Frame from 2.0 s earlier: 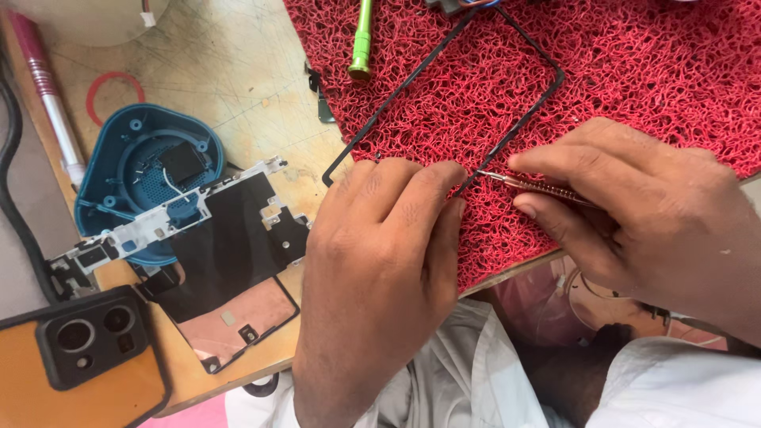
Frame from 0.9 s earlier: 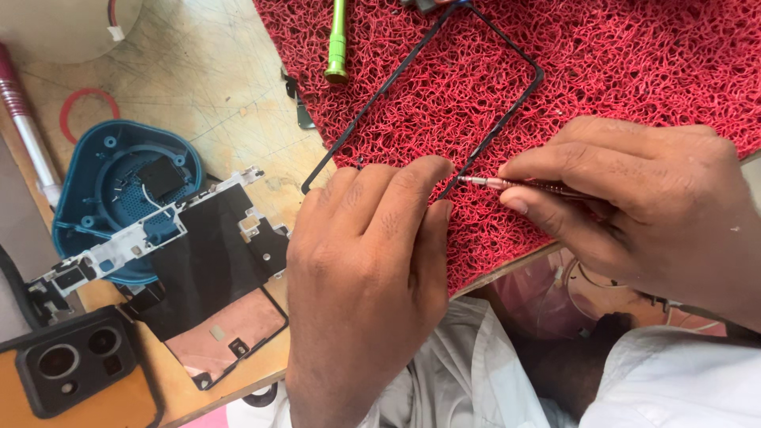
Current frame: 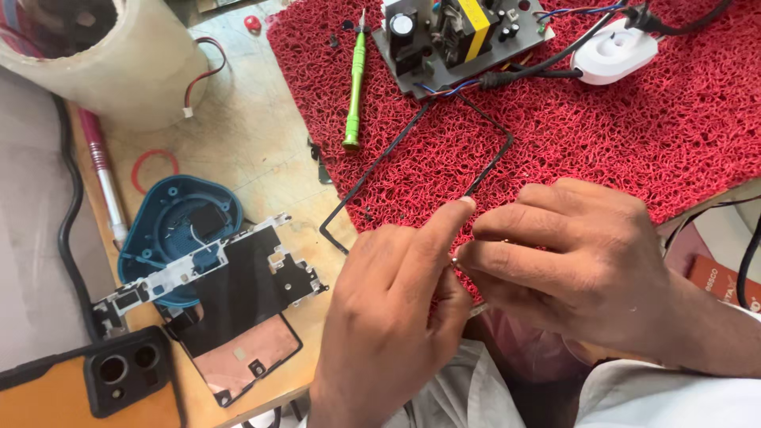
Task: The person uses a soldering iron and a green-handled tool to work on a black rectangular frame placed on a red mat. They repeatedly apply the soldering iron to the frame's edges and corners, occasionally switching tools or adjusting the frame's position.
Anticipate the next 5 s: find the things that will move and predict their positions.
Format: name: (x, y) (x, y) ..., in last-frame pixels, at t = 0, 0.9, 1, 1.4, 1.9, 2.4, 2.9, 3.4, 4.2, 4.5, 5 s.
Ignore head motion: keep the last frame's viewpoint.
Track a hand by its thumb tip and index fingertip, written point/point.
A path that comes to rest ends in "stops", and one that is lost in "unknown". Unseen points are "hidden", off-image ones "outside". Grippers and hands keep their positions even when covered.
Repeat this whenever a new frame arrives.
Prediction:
thin black rectangular phone frame: (380, 162) (372, 165) (374, 164) (377, 160) (376, 159) (380, 156) (380, 160) (387, 162) (391, 160) (392, 158) (400, 158)
rose-gold precision screwdriver: (461, 262) hidden hidden hidden hidden hidden hidden hidden (471, 252) (521, 199) (557, 160)
left hand: (443, 272)/(456, 201) (458, 267)/(470, 208) (461, 273)/(478, 212) (459, 280)/(480, 220) (466, 291)/(495, 210) (455, 277)/(485, 194) (466, 279)/(481, 206) (470, 274)/(479, 227) (461, 272)/(465, 230) (447, 257)/(444, 213) (439, 239)/(441, 196)
right hand: (472, 297)/(473, 254) (488, 271)/(485, 238) (488, 270)/(487, 236) (491, 266)/(492, 231) (491, 277)/(490, 243) (485, 265)/(491, 241) (487, 276)/(485, 249) (488, 280)/(487, 251) (484, 266)/(484, 240) (514, 209)/(520, 187) (525, 181)/(522, 157)

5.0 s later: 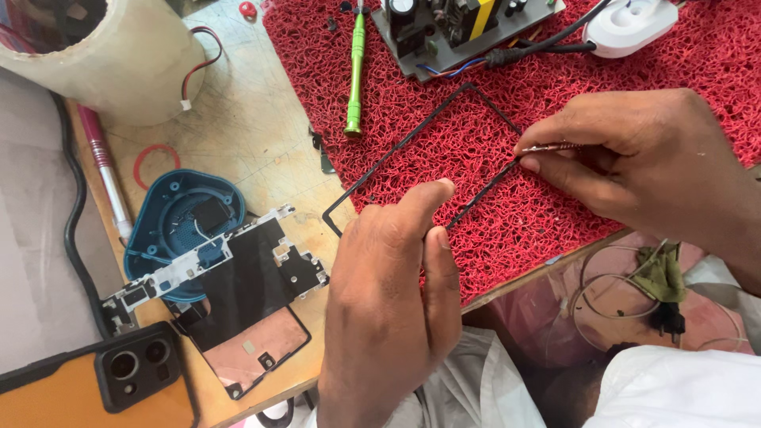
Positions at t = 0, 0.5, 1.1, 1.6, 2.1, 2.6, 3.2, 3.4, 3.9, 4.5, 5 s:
thin black rectangular phone frame: (396, 149) (418, 138) (392, 158) (388, 162) (395, 150) (393, 155) (394, 158) (394, 158) (398, 156) (388, 162) (390, 161)
rose-gold precision screwdriver: (561, 146) (572, 191) (543, 226) (530, 228) (514, 234) (492, 237) (493, 234) (491, 233) (488, 234) (537, 229) (496, 233)
left hand: (438, 230)/(438, 186) (459, 241)/(470, 198) (467, 248)/(466, 224) (466, 249)/(462, 227) (458, 241)/(454, 226) (455, 239)/(446, 224) (451, 244)/(448, 225) (451, 245)/(448, 227) (452, 244)/(451, 230) (449, 243)/(445, 225) (447, 240)/(442, 225)
right hand: (528, 170)/(524, 144) (540, 208)/(539, 187) (550, 239)/(536, 219) (535, 240)/(517, 219) (531, 251)/(510, 230) (514, 252)/(495, 232) (513, 245)/(500, 226) (512, 248)/(497, 228) (509, 255)/(490, 233) (500, 242)/(502, 219) (505, 246)/(501, 222)

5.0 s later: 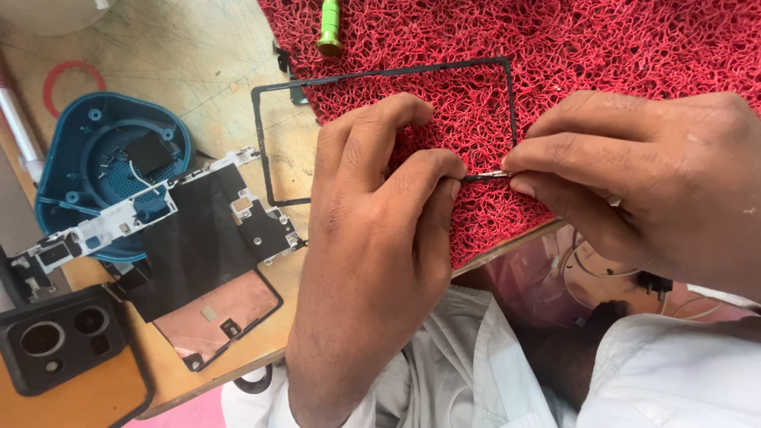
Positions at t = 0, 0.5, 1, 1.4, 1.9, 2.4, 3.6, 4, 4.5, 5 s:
thin black rectangular phone frame: (380, 73) (379, 74) (380, 73) (378, 72) (380, 71) (380, 69) (384, 63) (391, 60) (386, 75) (386, 75)
rose-gold precision screwdriver: (509, 175) (507, 176) (504, 176) (532, 172) (504, 184) (478, 180) (484, 177) (492, 172) (557, 170) (593, 159)
left hand: (453, 182)/(449, 162) (454, 182)/(448, 158) (449, 178)/(446, 156) (449, 180)/(448, 157) (448, 188)/(450, 161) (439, 196)/(446, 156) (445, 192)/(453, 154) (457, 192)/(460, 157) (488, 321)/(494, 294) (471, 306)/(482, 289)
right hand: (518, 191)/(516, 162) (519, 194)/(515, 166) (521, 196)/(507, 167) (514, 200)/(505, 158) (493, 203)/(491, 169) (495, 214)/(493, 168) (498, 203)/(495, 154) (504, 186)/(506, 156) (544, 180)/(538, 164) (548, 172)/(552, 157)

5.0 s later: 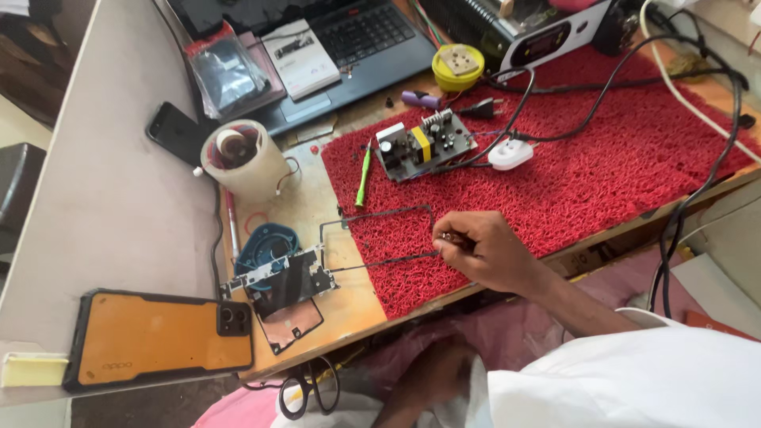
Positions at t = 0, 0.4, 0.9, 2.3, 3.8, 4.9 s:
thin black rectangular phone frame: (376, 214) (376, 214) (376, 214) (376, 214) (356, 215) (365, 212)
rose-gold precision screwdriver: (457, 239) (453, 239) (449, 241) (442, 231) (469, 262) (487, 249)
left hand: (469, 380)/(476, 365) (490, 356)/(501, 333) (431, 346)/(432, 347) (446, 360)/(437, 338) (393, 263)/(383, 246) (394, 252)/(390, 244)
right hand: (438, 244)/(441, 240) (435, 244)/(439, 241) (431, 248)/(435, 243) (426, 240)/(428, 233) (477, 267)/(459, 261) (484, 256)/(473, 252)

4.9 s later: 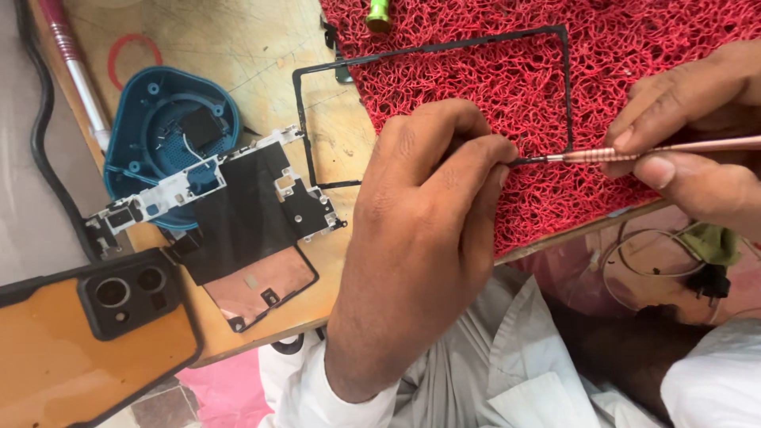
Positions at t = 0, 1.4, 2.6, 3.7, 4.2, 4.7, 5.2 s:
thin black rectangular phone frame: (429, 48) (427, 48) (433, 49) (402, 54) (397, 54) (394, 52) (407, 38)
rose-gold precision screwdriver: (660, 150) (652, 152) (661, 152) (645, 152) (615, 163) (609, 162) (582, 164)
left hand: (504, 171)/(502, 153) (500, 164)/(504, 142) (513, 168)/(508, 146) (503, 164)/(505, 140) (482, 152)/(499, 69) (480, 160)/(507, 80) (478, 174)/(509, 85)
right hand: (643, 163)/(620, 152) (623, 161)/(603, 155) (621, 173)/(609, 159) (619, 168)/(616, 148) (594, 173)/(588, 148) (585, 170)/(574, 144) (591, 178)/(573, 149)

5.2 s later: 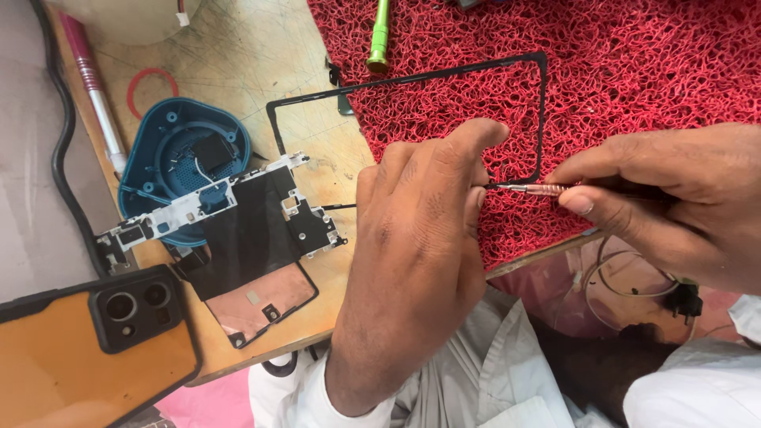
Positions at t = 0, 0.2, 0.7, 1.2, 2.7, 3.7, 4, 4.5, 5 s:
thin black rectangular phone frame: (407, 78) (408, 76) (412, 73) (397, 64) (368, 72) (372, 93) (396, 106) (401, 105) (409, 104)
rose-gold precision screwdriver: (565, 190) (566, 188) (569, 187) (569, 181) (555, 170) (586, 197) (548, 183) (524, 199) (561, 186)
left hand: (470, 199)/(495, 123) (475, 192)/(495, 128) (481, 194)/(503, 123) (492, 181)/(491, 119) (493, 179)/(487, 121) (489, 178)/(448, 81) (510, 200)/(495, 99) (522, 204)/(536, 121) (495, 185)/(502, 161)
right hand: (573, 203)/(556, 177) (573, 201)/(560, 174) (574, 202)/(563, 177) (584, 201)/(558, 163) (583, 184)/(556, 164) (550, 218)/(548, 175) (557, 206)/(551, 164) (534, 211)/(539, 182) (537, 196)/(552, 173)

